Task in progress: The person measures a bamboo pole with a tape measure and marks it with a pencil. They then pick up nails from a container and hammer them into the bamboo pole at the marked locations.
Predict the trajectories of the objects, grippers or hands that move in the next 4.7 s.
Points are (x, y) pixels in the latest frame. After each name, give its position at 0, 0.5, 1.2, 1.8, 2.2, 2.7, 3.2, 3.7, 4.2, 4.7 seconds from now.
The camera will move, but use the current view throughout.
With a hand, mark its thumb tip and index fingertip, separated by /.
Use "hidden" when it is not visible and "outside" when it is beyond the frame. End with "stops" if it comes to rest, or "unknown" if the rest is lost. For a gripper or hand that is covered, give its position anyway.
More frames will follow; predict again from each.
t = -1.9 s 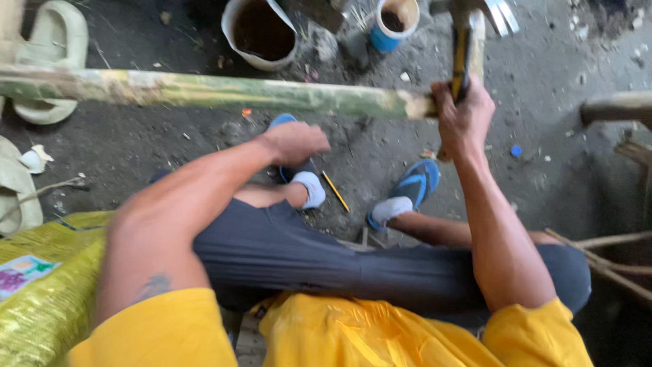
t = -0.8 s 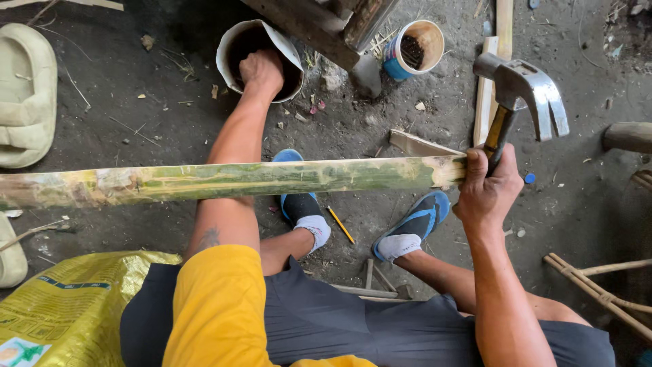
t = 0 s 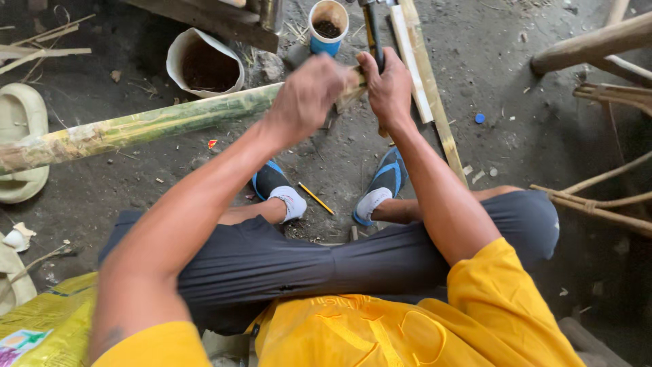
long green split bamboo pole: (173, 120) (190, 108) (186, 106) (179, 110) (178, 111) (170, 116) (168, 121) (184, 124) (250, 64) (236, 54)
claw hammer with yellow and black handle: (375, 41) (473, 76) (501, 96) (444, 94) (499, 101) (488, 112) (406, 89) (384, 138) stops
short pale bamboo slat: (348, 99) (349, 95) (346, 92) (348, 93) (346, 95) (344, 96) (343, 97) (338, 103) (379, 70) (449, 15)
short pale bamboo slat: (411, 61) (411, 61) (411, 61) (411, 61) (411, 61) (411, 61) (411, 61) (411, 61) (402, 77) (382, 93)
left hand: (337, 89)/(346, 83) (360, 61)/(361, 54) (359, 59)/(361, 56) (358, 62)/(362, 54) (342, 53)/(357, 43) (334, 54)/(350, 8) (336, 53)/(345, 2) (104, 169)/(85, 134) (193, 105)/(180, 82) (267, 65)/(268, 24)
right hand: (361, 54)/(373, 64) (437, 117)/(444, 82) (432, 124)/(451, 90) (410, 129)/(422, 94) (437, 131)/(462, 96) (434, 126)/(451, 102) (405, 119)/(416, 105) (388, 155)/(393, 139) (410, 119)/(409, 110) (376, 123)/(371, 117)

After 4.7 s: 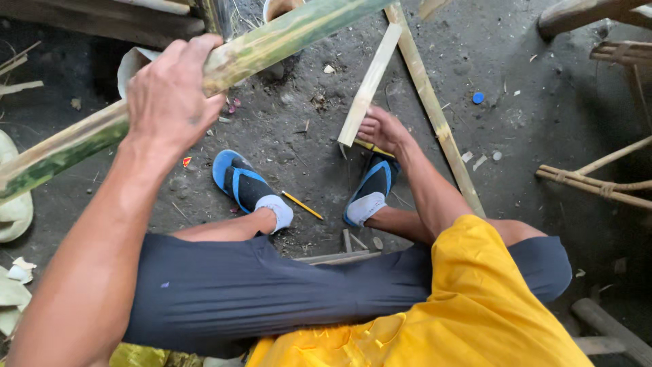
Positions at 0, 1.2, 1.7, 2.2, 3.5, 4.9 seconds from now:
long green split bamboo pole: (178, 87) (159, 116) (132, 142) (135, 147) (153, 135) (134, 135)
short pale bamboo slat: (432, 8) (423, 29) (376, 61) hidden (387, 55) (393, 63)
short pale bamboo slat: (370, 85) (222, 114) (141, 163) (84, 176) (180, 136) (169, 170)
left hand: (219, 91)/(211, 45) (250, 106)/(236, 58) (236, 119)/(216, 75) (253, 121)/(223, 83) (254, 117)/(230, 79) (246, 110)/(224, 71)
right hand: (366, 117)/(361, 110) (292, 136)/(285, 116) (301, 121)/(289, 107) (277, 120)/(272, 109) (256, 115)/(261, 98) (258, 125)/(233, 77)

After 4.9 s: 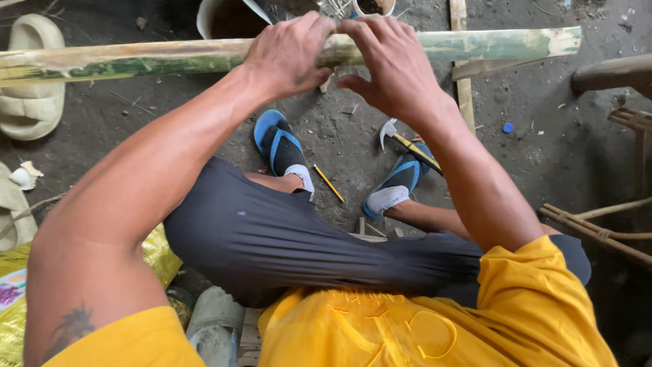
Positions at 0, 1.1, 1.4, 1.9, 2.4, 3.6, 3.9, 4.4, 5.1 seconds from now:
long green split bamboo pole: (224, 55) (211, 102) (213, 89) (197, 74) (200, 70) (208, 65) (211, 63) (206, 61) (199, 67)
claw hammer with yellow and black handle: (413, 149) (413, 149) (413, 149) (413, 149) (409, 146) (405, 78) (455, 93) (486, 77) (377, 48)
short pale bamboo slat: (494, 67) outside (446, 5) (485, 58) (499, 59) (499, 60) (486, 63) (469, 67) (488, 56)
short pale bamboo slat: (326, 82) (303, 54) (308, 55) (317, 80) stops
left hand: (330, 70)/(329, 26) (253, 55)/(254, 57) (254, 44)/(253, 38) (314, 51)/(318, 45) (320, 39)/(316, 30) (327, 32)/(327, 26) (327, 32)/(326, 25) (292, 15)/outside (288, 26)/outside
right hand: (344, 86)/(347, 32) (340, 94)/(325, 49) (344, 91)/(333, 48) (328, 78)/(321, 35) (398, 152)/(409, 132) (377, 103)/(372, 40) (396, 98)/(404, 34) (396, 109)/(393, 54) (400, 92)/(410, 39)

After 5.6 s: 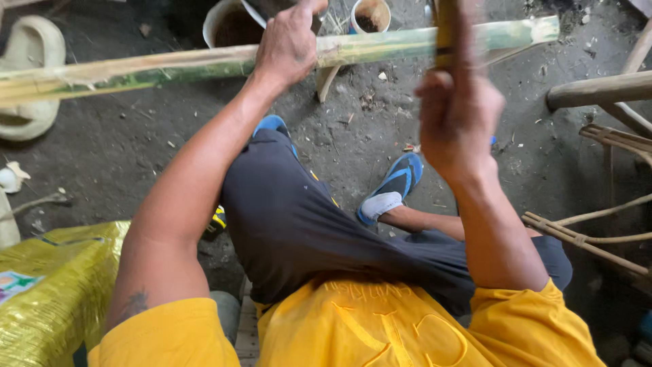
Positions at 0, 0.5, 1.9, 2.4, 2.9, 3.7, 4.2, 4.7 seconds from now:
long green split bamboo pole: (219, 63) (201, 69) (219, 59) (231, 51) (233, 51) (229, 54) (219, 62) (220, 59)
claw hammer with yellow and black handle: (446, 36) (357, 26) (385, 14) (462, 59) (459, 70) (498, 62) (568, 65) (581, 137)
short pale bamboo slat: (504, 55) (473, 60) (505, 47) (518, 51) (517, 51) (533, 44) (483, 65) (506, 47)
short pale bamboo slat: (327, 83) (326, 82) (338, 75) (340, 74) (340, 75) (341, 77) stops
left hand: (309, 27)/outside (278, 30)/(291, 35) (333, 58)/(335, 49) (349, 30)/(351, 21) (351, 29)/(354, 21) (329, 15)/(351, 1) (314, 22)/outside (316, 20)/outside
right hand: (441, 81)/(469, 25) (351, 37)/(362, 17) (373, 21)/(376, 1) (450, 110)/(457, 78) (435, 113)/(446, 82) (474, 108)/(475, 90) (487, 104)/(472, 96) (445, 115)/(454, 101)

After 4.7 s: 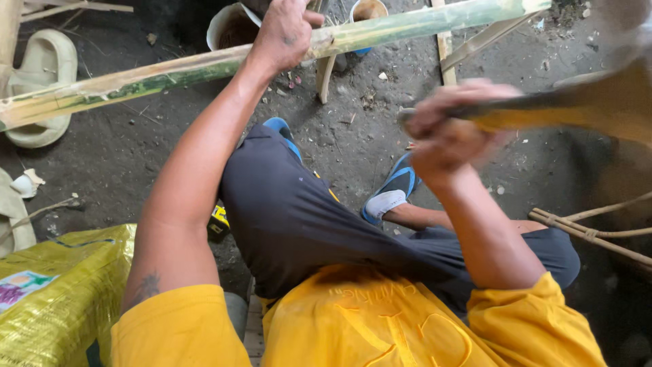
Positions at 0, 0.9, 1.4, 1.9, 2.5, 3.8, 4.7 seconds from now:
long green split bamboo pole: (214, 64) (240, 65) (313, 32) (364, 26) (355, 2) (371, 13) (356, 41)
claw hammer with yellow and black handle: (540, 110) (392, 134) (400, 159) (390, 148) stops
short pale bamboo slat: (484, 41) (501, 32) (600, 39) outside outside outside (577, 51)
short pale bamboo slat: (325, 79) (333, 78) (437, 58) (445, 9) outside outside (452, 60)
short pale bamboo slat: hidden hidden hidden hidden outside outside (364, 96)
left hand: (302, 24)/outside (245, 103)/(228, 30) (232, 36)/(234, 30) (350, 27)/(350, 11) (356, 4)/outside (357, 16)/outside (316, 68)/(308, 30)
right hand: (423, 104)/(432, 90) (393, 146)/(402, 138) (374, 135)/(377, 132) (372, 29)/(370, 29) outside outside (375, 126)/(382, 113)

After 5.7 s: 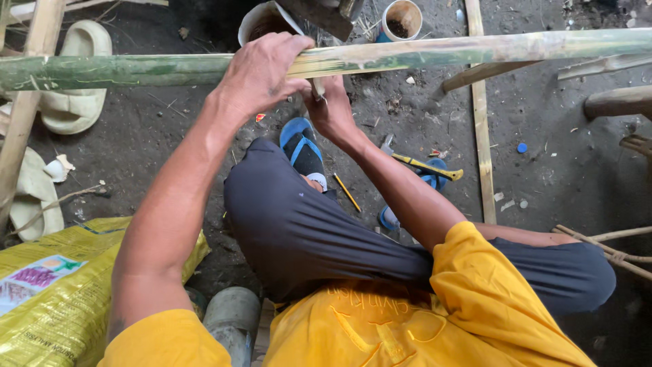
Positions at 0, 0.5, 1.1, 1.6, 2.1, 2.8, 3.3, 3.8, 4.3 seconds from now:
long green split bamboo pole: (357, 58) (342, 68) (348, 71) (359, 64) (352, 59) (351, 53) (332, 55) (331, 52) (343, 50)
short pale bamboo slat: (606, 66) (579, 50) (583, 49) (586, 48) outside outside hidden hidden hidden
short pale bamboo slat: (487, 73) (469, 67) (459, 70) (466, 67) (440, 15) outside hidden hidden hidden
short pale bamboo slat: (318, 90) (318, 95) (315, 101) (303, 96) (298, 77) (292, 50) hidden hidden hidden
wide white plastic nail container: (270, 25) (270, 25) (270, 25) (270, 25) (270, 25) (273, 53) (240, 100) (236, 86) (233, 75)
left hand: (307, 88)/(308, 41) (304, 101)/(296, 56) (309, 95)/(303, 63) (296, 95)/(281, 37) (261, 63)/(266, 52) (282, 62)/(283, 67) (260, 110)/(258, 104) (269, 90)/(261, 87) (259, 93)/(256, 88)
right hand: (302, 86)/(306, 70) (305, 88)/(302, 80) (300, 91)/(296, 82) (317, 94)/(313, 47) (303, 89)/(305, 51) (305, 85)/(306, 46) (301, 82)/(301, 42) stops

